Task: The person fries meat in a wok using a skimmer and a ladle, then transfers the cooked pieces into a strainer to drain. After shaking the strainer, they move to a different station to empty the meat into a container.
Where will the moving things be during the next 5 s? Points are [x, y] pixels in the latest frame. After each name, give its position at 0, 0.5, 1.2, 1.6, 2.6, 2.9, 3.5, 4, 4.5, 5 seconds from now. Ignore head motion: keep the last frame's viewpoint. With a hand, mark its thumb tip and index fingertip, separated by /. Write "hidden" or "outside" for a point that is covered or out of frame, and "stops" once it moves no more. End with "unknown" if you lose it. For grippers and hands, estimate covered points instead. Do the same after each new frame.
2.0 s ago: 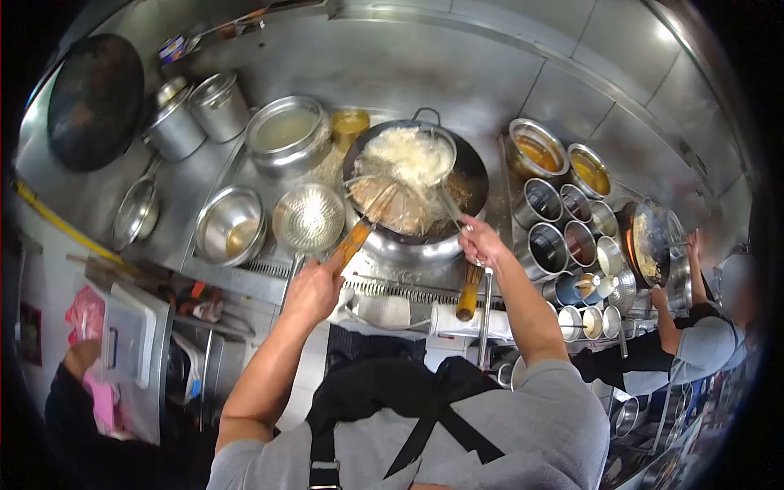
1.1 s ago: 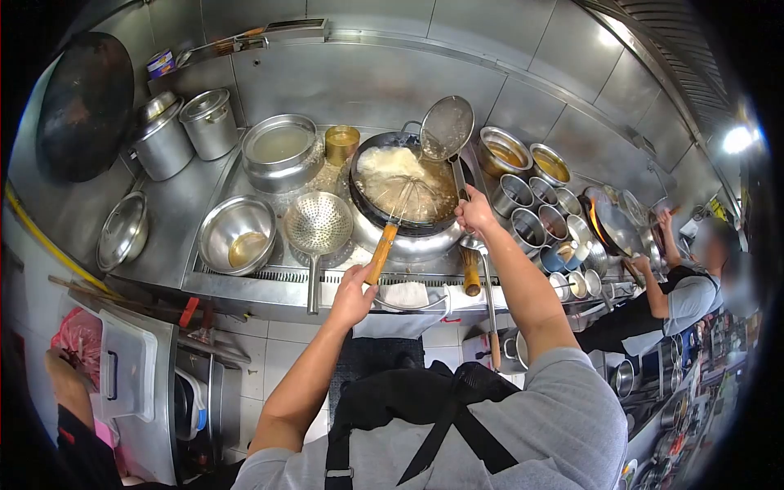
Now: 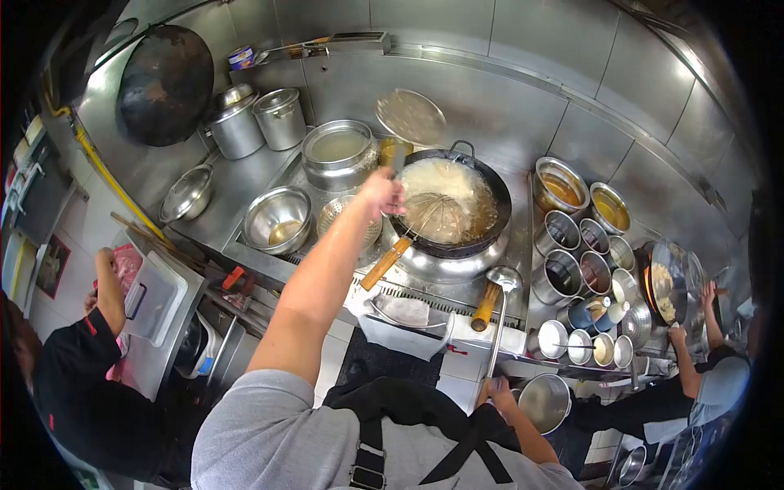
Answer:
fine mesh metal skimmer: [410, 118] [373, 94] [400, 130] [413, 151] [419, 161] [422, 166] [434, 161] [427, 147] [422, 158] [396, 116]
long steel ladle: [503, 279] [508, 270] [486, 177] [480, 179] [460, 154] [478, 139] [464, 152] [478, 142] [467, 150] [448, 160]
left hand: [400, 183]/[394, 168] [354, 152]/[355, 137] [352, 197]/[364, 172] [373, 207]/[383, 189] [403, 219]/[406, 205] [400, 223]/[403, 206] [411, 234]/[416, 212] [408, 221]/[415, 199] [398, 220]/[403, 197] [355, 195]/[362, 171]
right hand: [486, 385]/[497, 370] [479, 375]/[483, 366] [492, 277]/[506, 251] [460, 235]/[470, 223] [448, 238]/[466, 221] [472, 257]/[492, 228] [448, 237]/[467, 218] [445, 241]/[474, 219] [457, 239]/[466, 222] [469, 264]/[477, 230]

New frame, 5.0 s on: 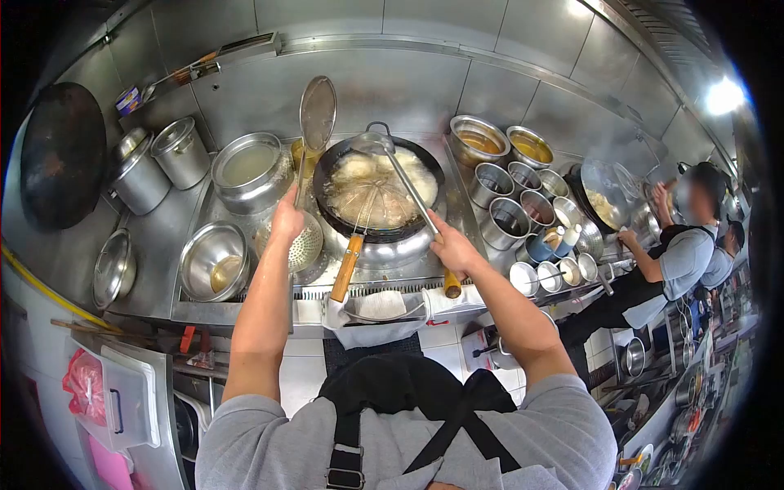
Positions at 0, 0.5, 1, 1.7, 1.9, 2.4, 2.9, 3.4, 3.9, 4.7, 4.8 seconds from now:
fine mesh metal skimmer: [318, 113] [276, 149] [287, 178] [383, 114] [416, 137] [377, 123] [366, 130] [374, 145] [402, 106] [407, 150] [404, 138]
long steel ladle: [372, 145] [391, 130] [463, 205] [462, 227] stops
left hand: [297, 208]/[295, 181] [281, 254]/[270, 227] [293, 269]/[286, 254] [422, 236]/[415, 220] [381, 244]/[381, 229] [257, 336]/[258, 329] [275, 386]/[277, 383] [299, 381]/[300, 377] [314, 426]/[312, 421] [327, 444]/[329, 440] [323, 436]/[324, 433]
right hand: [438, 240]/[434, 205] [445, 236]/[439, 200] [471, 302]/[484, 276] [435, 248]/[420, 232] [449, 238]/[444, 224] [438, 212]/[431, 187] [442, 210]/[428, 182] [462, 213]/[442, 187] [460, 199]/[447, 171] [473, 211]/[460, 189] [473, 205]/[459, 181]

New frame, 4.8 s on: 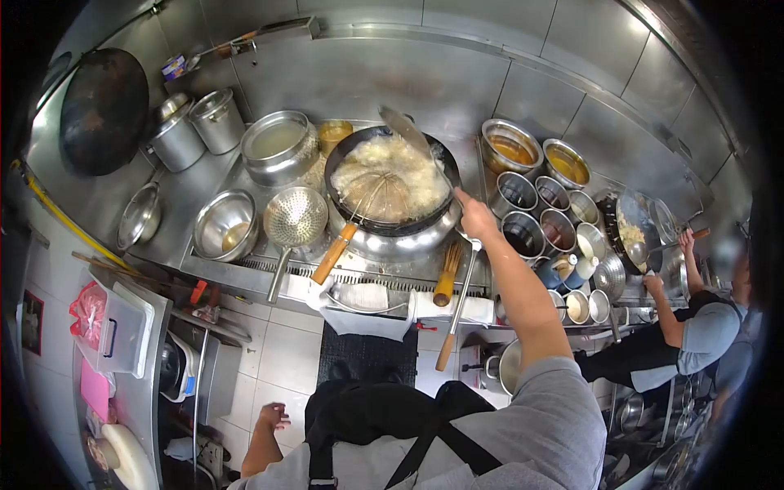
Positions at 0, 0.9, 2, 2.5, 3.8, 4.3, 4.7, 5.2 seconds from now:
fine mesh metal skimmer: [405, 132] [357, 150] [397, 165] [380, 160] [339, 150] [336, 146] [347, 139] [404, 101]
left hand: [283, 407]/[286, 404] [234, 357]/[241, 348] [258, 374]/[266, 367] [262, 381]/[268, 370] [342, 270]/[333, 241] [337, 270]/[329, 243] [333, 265]/[325, 241] [314, 264]/[313, 239]
right hand: [470, 212]/[459, 185] [416, 194]/[404, 174] [454, 272]/[450, 241] [488, 208]/[466, 190] [373, 257]/[373, 239] [364, 254]/[363, 232] [370, 247]/[374, 222] [412, 221]/[418, 189]

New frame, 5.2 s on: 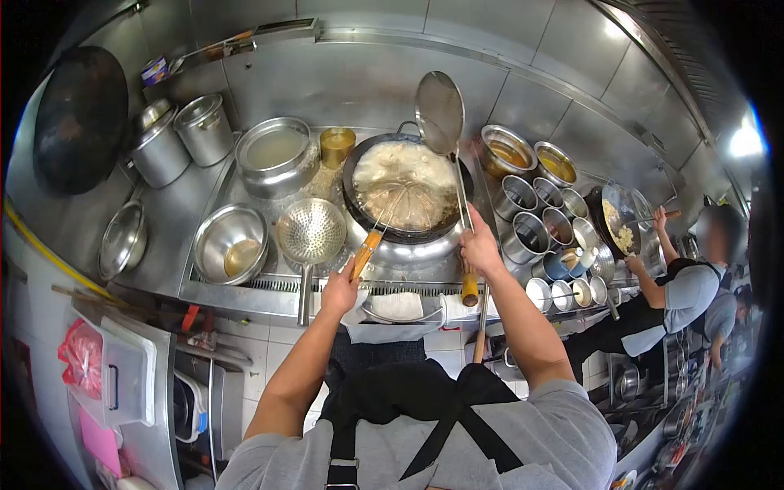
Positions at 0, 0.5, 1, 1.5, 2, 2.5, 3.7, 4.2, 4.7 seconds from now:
fine mesh metal skimmer: [440, 113] [423, 120] [406, 120] [415, 129] [408, 166] stops
left hand: [356, 280]/[351, 254] [307, 361]/[302, 345] [286, 425]/[285, 416] [298, 464]/[298, 456] [306, 461]/[305, 453] [322, 445]/[324, 446] outside/[347, 489] [300, 464]/[310, 462] [279, 411]/[285, 411]
right hand: [466, 230]/[468, 200] [494, 226]/[484, 197] [503, 201]/[486, 175] [507, 220]/[494, 196] [466, 253]/[466, 227] [455, 400]/[456, 398] [457, 437]/[456, 445] [456, 435]/[450, 444] [476, 458]/[464, 461]

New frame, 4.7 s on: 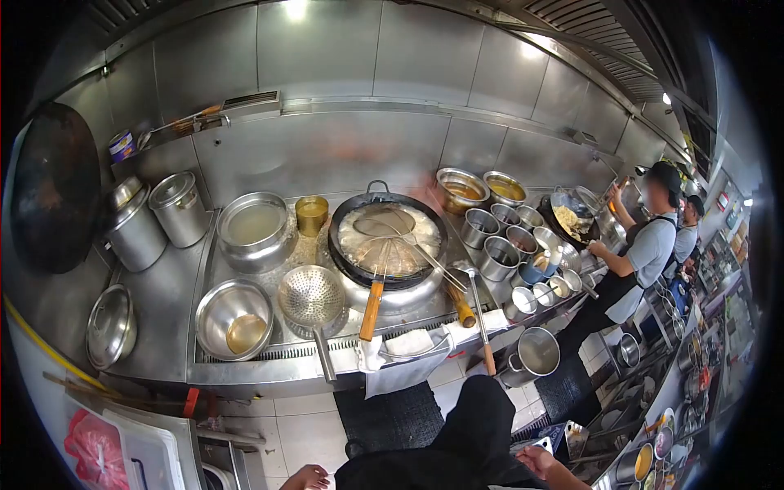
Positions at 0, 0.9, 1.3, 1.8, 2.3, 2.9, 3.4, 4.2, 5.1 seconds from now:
fine mesh metal skimmer: [385, 223] [385, 223] [385, 223] [383, 225] [402, 192] [404, 225] [373, 198] [422, 185] [415, 234]
left hand: [324, 472]/[329, 470] [354, 421]/[357, 419] [369, 400]/[373, 399] [352, 359]/[357, 357] [346, 343]/[347, 336] [375, 324]/[364, 310] [399, 319]/[385, 305] [369, 317]/[358, 300] [359, 297]/[350, 281]
right hand: [525, 446]/[517, 453] [524, 346]/[519, 343] [469, 288]/[468, 260] [440, 290]/[437, 261] [464, 266]/[459, 246] [487, 289]/[477, 270] [461, 259]/[454, 245] [474, 259]/[469, 241] [460, 266]/[457, 255]

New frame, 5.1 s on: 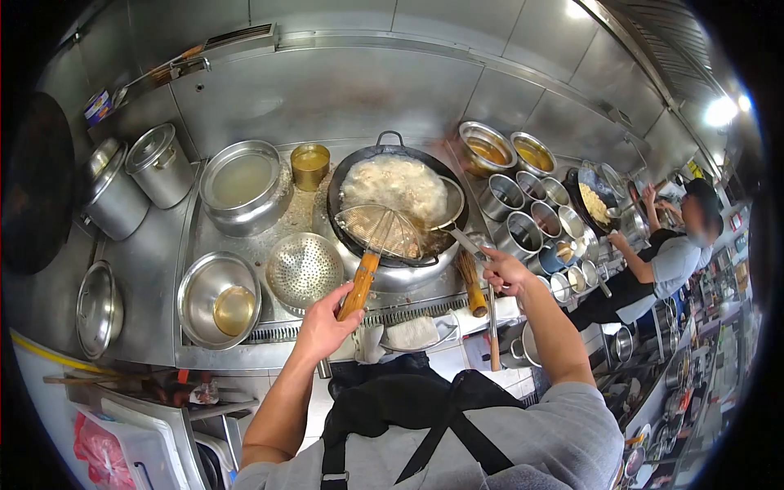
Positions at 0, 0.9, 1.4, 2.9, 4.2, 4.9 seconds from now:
fine mesh metal skimmer: [431, 203] [426, 177] [432, 173] [426, 173] [406, 159] [435, 168]
wire spider strainer with wooden handle: [380, 230] [415, 229] [396, 231] stops
left hand: [361, 312]/[349, 284] [416, 323]/[395, 301] [396, 341]/[383, 310] [391, 338]/[375, 309] [384, 337]/[374, 310] [384, 334]/[375, 304]
right hand: [485, 263]/[481, 245] [479, 246]/[468, 234] [490, 249]/[483, 233] [496, 250]/[482, 221] [491, 236]/[470, 207] [508, 249]/[492, 219]

